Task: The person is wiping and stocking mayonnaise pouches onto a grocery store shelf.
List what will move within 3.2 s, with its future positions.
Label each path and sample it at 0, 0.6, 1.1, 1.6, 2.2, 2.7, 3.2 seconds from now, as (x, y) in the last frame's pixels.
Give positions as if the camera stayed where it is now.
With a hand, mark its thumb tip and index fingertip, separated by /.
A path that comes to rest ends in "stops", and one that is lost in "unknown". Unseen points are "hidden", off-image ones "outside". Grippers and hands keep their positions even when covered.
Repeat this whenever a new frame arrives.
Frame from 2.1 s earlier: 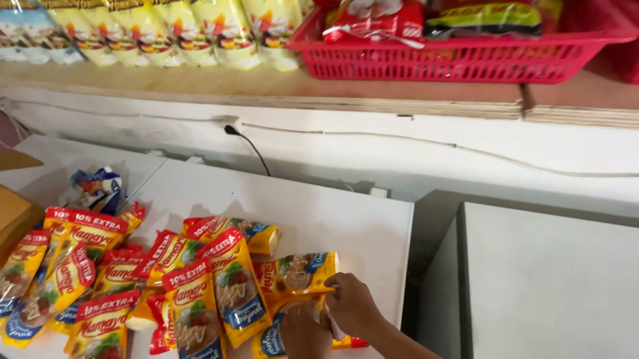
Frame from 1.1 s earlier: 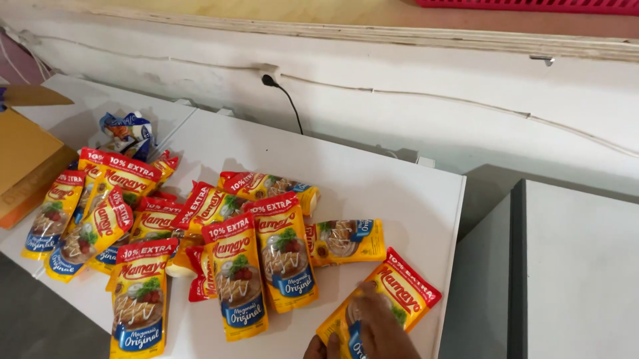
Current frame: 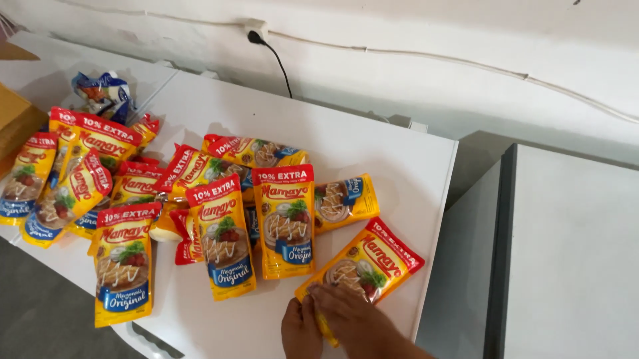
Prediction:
small pink cloth: hidden (359, 315) (379, 280) (387, 224) (384, 224) (414, 222) (320, 312)
left hand: (308, 294)/(316, 297) (307, 289)/(315, 293) (312, 290)/(319, 294) (312, 292)/(318, 293) (316, 298)/(319, 301) (343, 309)/(334, 302) unknown
right hand: (347, 298)/(329, 273) (364, 307)/(361, 302) (385, 273)/(382, 270) (391, 246)/(387, 237) (392, 239)/(397, 227) (410, 226)/(411, 222) (334, 311)/(330, 297)

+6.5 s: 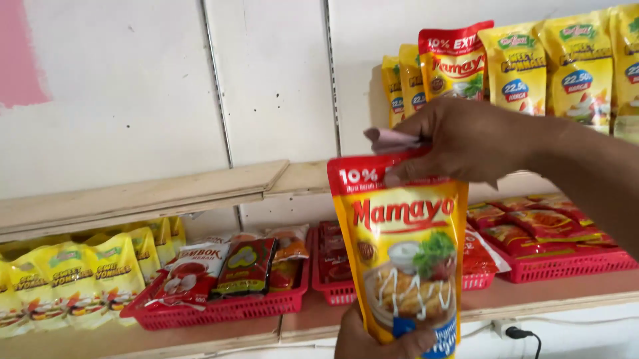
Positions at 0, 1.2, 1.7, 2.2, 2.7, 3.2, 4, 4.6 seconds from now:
yellow Mamayo mayonnaise pouch: (402, 257) (358, 99) (361, 96) (371, 100) (372, 102) (372, 101) (374, 100) (378, 101)
small pink cloth: (394, 140) (384, 141) (384, 164) (384, 162) (386, 161) (385, 161) (389, 158) (378, 219)
left hand: (434, 309)/(418, 257) (375, 125)/(365, 113) (369, 116)/(362, 109) (377, 119)/(376, 109) (381, 136)/(368, 127) (384, 132)/(374, 116) (378, 153)/(359, 145) (373, 234)/(366, 224)
right hand: (387, 182)/(393, 178) (394, 140)/(391, 133) (385, 171)/(387, 165) (388, 168)/(387, 163) (386, 167)/(388, 163) (385, 167)/(389, 163) (392, 164)/(394, 161) (385, 220)/(382, 185)

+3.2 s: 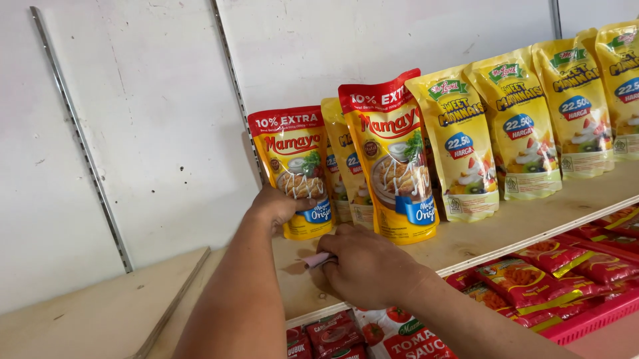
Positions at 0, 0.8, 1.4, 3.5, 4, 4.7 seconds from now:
yellow Mamayo mayonnaise pouch: (295, 173) (297, 170) (262, 246) hidden hidden hidden
small pink cloth: (318, 260) (323, 253) outside outside hidden outside
left hand: (318, 202)/(304, 181) (315, 227)/(292, 216) outside unknown
right hand: (318, 271)/(323, 261) (327, 263)/(330, 255) outside outside unknown

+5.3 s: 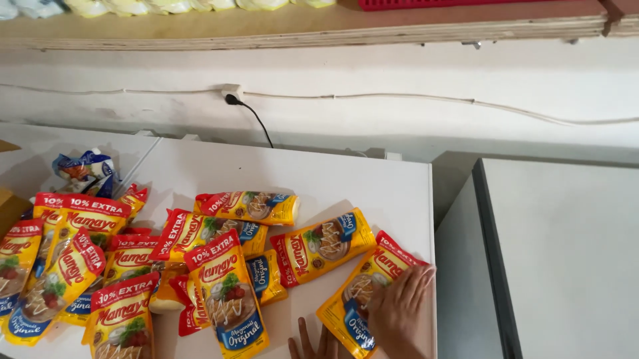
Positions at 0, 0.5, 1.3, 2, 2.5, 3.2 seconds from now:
yellow Mamayo mayonnaise pouch: (371, 293) (372, 297) (374, 294) (374, 292) (396, 310) (379, 318)
small pink cloth: (427, 271) (409, 242) (370, 286) (421, 250) (328, 335) (392, 293)
left hand: (339, 336)/(331, 316) (346, 343)/(334, 319) (340, 340)/(330, 317) (361, 335)/(347, 327) (328, 324)/(331, 329) (328, 327)/(332, 343)
right hand: (380, 279)/(414, 266) (377, 277)/(392, 260) (384, 300)/(376, 272) (424, 247)/(418, 250) (375, 316)/(366, 302) (408, 326)/(393, 308)

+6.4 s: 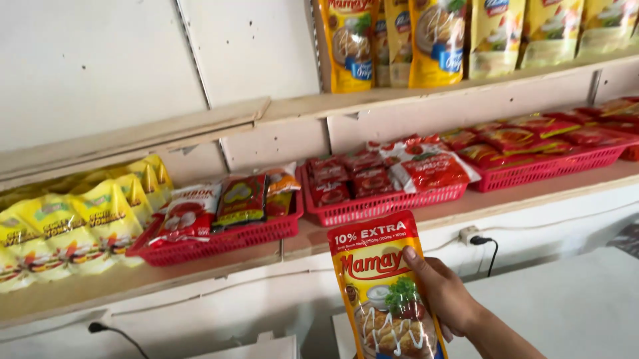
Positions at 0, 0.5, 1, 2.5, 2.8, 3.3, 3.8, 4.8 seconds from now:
yellow Mamayo mayonnaise pouch: (387, 304) (438, 107) outside (360, 21) (358, 16) (363, 15) outside hidden
small pink cloth: hidden (517, 96) outside hidden (442, 80) (444, 79) (422, 29) outside
right hand: (410, 243)/(386, 273) (469, 13)/(456, 35) outside (371, 70)/(375, 71) (374, 71)/(376, 69) (376, 71)/(379, 69) (422, 34)/(416, 15) outside

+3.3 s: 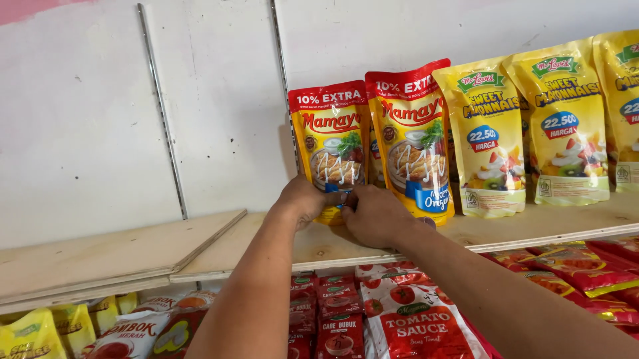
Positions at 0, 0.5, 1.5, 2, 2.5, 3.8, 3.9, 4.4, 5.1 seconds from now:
small pink cloth: (426, 223) (362, 200) outside outside outside outside outside outside outside
left hand: (346, 200)/(330, 186) (349, 215)/(351, 201) outside outside outside outside outside outside outside
right hand: (344, 210)/(351, 204) (364, 203)/(357, 182) outside outside outside outside outside outside outside

